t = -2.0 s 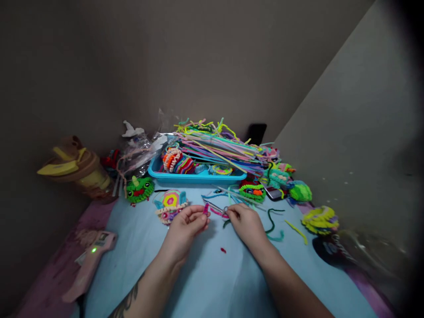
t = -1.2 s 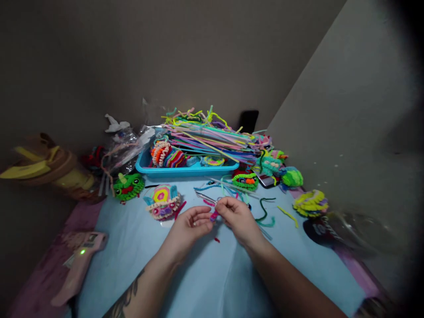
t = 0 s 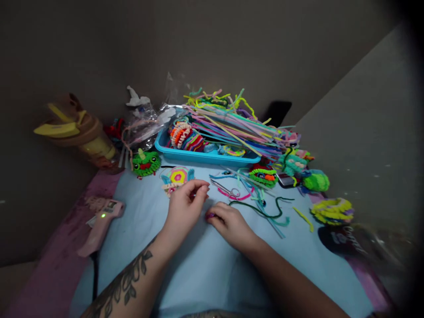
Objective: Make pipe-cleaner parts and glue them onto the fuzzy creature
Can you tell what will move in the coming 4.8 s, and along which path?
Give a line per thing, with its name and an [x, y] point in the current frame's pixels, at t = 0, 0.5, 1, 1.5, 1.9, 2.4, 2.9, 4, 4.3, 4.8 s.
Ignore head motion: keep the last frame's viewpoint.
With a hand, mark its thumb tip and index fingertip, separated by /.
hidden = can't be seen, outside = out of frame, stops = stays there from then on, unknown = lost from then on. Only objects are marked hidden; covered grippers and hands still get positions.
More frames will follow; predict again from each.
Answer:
small magenta pipe-cleaner piece: [210, 216] [209, 217] [217, 209] [227, 199] [228, 202] [236, 195] [227, 197] [227, 202] [228, 201] [231, 199]
left hand: [207, 187]/[210, 186] [208, 190]/[212, 189] [209, 190]/[212, 188] [228, 202]/[222, 202] [230, 204]/[219, 201] [231, 201]/[227, 204] [226, 196]/[226, 208] [229, 200]/[228, 208] [233, 205]/[226, 201] [232, 204]/[224, 202]
right hand: [209, 218]/[206, 221] [210, 219]/[206, 223] [207, 219]/[205, 222] [226, 198]/[226, 201] [227, 203]/[228, 207] [233, 198]/[232, 197] [231, 199]/[230, 192] [231, 199]/[230, 199] [232, 197]/[231, 200] [236, 195]/[234, 196]

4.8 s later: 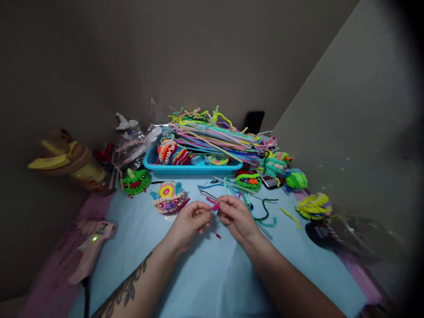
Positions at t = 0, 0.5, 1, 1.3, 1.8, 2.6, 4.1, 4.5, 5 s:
small magenta pipe-cleaner piece: [215, 208] [220, 208] [208, 214] [206, 214] [210, 212] [205, 218] stops
pink hot glue gun: [93, 245] [93, 245] [81, 253] [83, 250] [130, 254] [187, 258] stops
left hand: [216, 212]/[211, 211] [63, 238]/[61, 230] [83, 258]/[82, 246] [96, 273]/[112, 247] unknown
right hand: [219, 203]/[219, 205] [223, 203]/[222, 202] [211, 210]/[210, 209] [209, 212]/[209, 210] [213, 209]/[213, 209] [206, 213]/[208, 216] stops

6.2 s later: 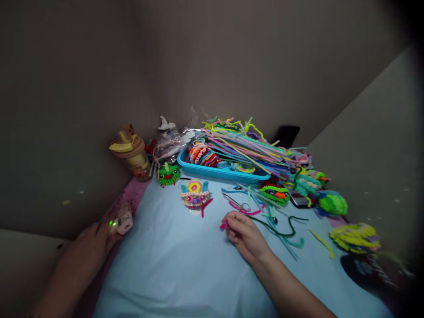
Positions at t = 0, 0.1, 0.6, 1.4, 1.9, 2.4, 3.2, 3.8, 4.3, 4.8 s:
small magenta pipe-cleaner piece: [224, 225] [224, 221] [197, 185] hidden hidden [195, 190] stops
pink hot glue gun: [127, 228] [118, 226] [112, 235] stops
right hand: [226, 220]/[228, 224] [226, 217]/[228, 222] [199, 181]/[197, 186] [195, 185]/[191, 189] [193, 187]/[191, 190] [196, 183]/[193, 182] [193, 188]/[191, 190] [194, 188]/[192, 191] [213, 181]/[208, 177] [208, 186]/[204, 187]

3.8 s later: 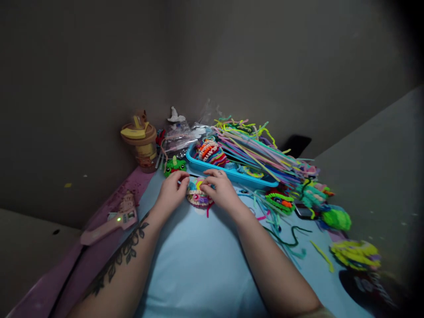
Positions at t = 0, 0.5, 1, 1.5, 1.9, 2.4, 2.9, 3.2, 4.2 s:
small magenta pipe-cleaner piece: [202, 187] [202, 187] [202, 187] [202, 177] [208, 163] [204, 162] [213, 176] [209, 174] [198, 167]
cream and pink fuzzy creature with blue ears: [199, 193] [199, 193] [201, 193] [197, 190] [198, 175] [194, 176] [202, 188] [204, 189] [192, 183]
left hand: [188, 179]/[190, 177] [188, 182]/[191, 179] [193, 186]/[193, 188] [188, 176]/[188, 178] [194, 179]/[187, 158] [177, 167]/[194, 164] [194, 180]/[206, 175] [195, 182]/[209, 178] [174, 170]/[194, 166]
right hand: [203, 186]/[200, 188] [224, 180]/[218, 176] [218, 185]/[213, 185] [210, 181]/[215, 182] [217, 170]/[220, 174] [215, 169]/[216, 173] [216, 171]/[212, 171] [213, 174]/[213, 177] [227, 163]/[220, 157]

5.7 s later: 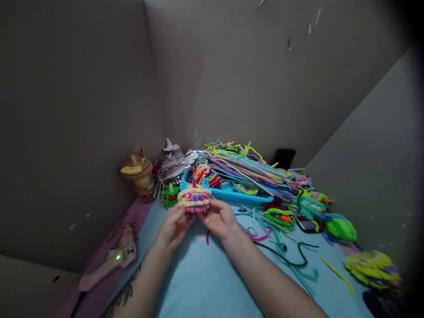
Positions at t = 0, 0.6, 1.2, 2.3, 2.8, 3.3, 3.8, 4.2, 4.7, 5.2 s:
small magenta pipe-cleaner piece: [194, 184] [193, 185] [255, 219] hidden hidden hidden hidden hidden hidden hidden
cream and pink fuzzy creature with blue ears: [195, 197] [195, 197] [272, 230] hidden hidden [311, 170] stops
bundle of long pastel pipe cleaners: [248, 169] [248, 169] [248, 169] [248, 169] [248, 169] [248, 169] [248, 169] [248, 169] [240, 164] [257, 150]
left hand: [187, 204]/[191, 199] [186, 203]/[191, 198] [198, 209]/[197, 205] [197, 209]/[194, 206] [203, 216]/[201, 214] [201, 213]/[199, 211] [192, 206]/[191, 205] stops
right hand: [207, 201]/[208, 192] [209, 198]/[210, 189] [292, 223]/[287, 208] unknown

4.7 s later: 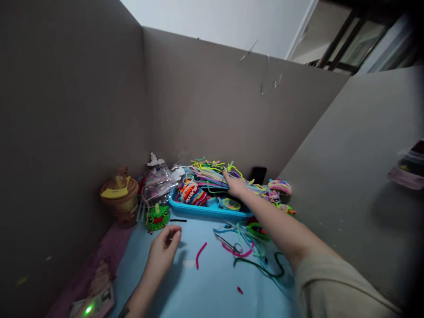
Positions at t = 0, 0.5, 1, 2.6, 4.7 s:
bundle of long pastel pipe cleaners: [225, 182] [240, 170] [229, 195] [190, 170] hidden
left hand: [181, 232]/[182, 230] [182, 232]/[182, 230] [196, 236]/[195, 236] [190, 160]/[191, 161] unknown
right hand: [229, 191]/[224, 172] [246, 183]/[241, 170] [236, 211]/[227, 193] [243, 201]/[239, 185] [229, 203]/[225, 206]

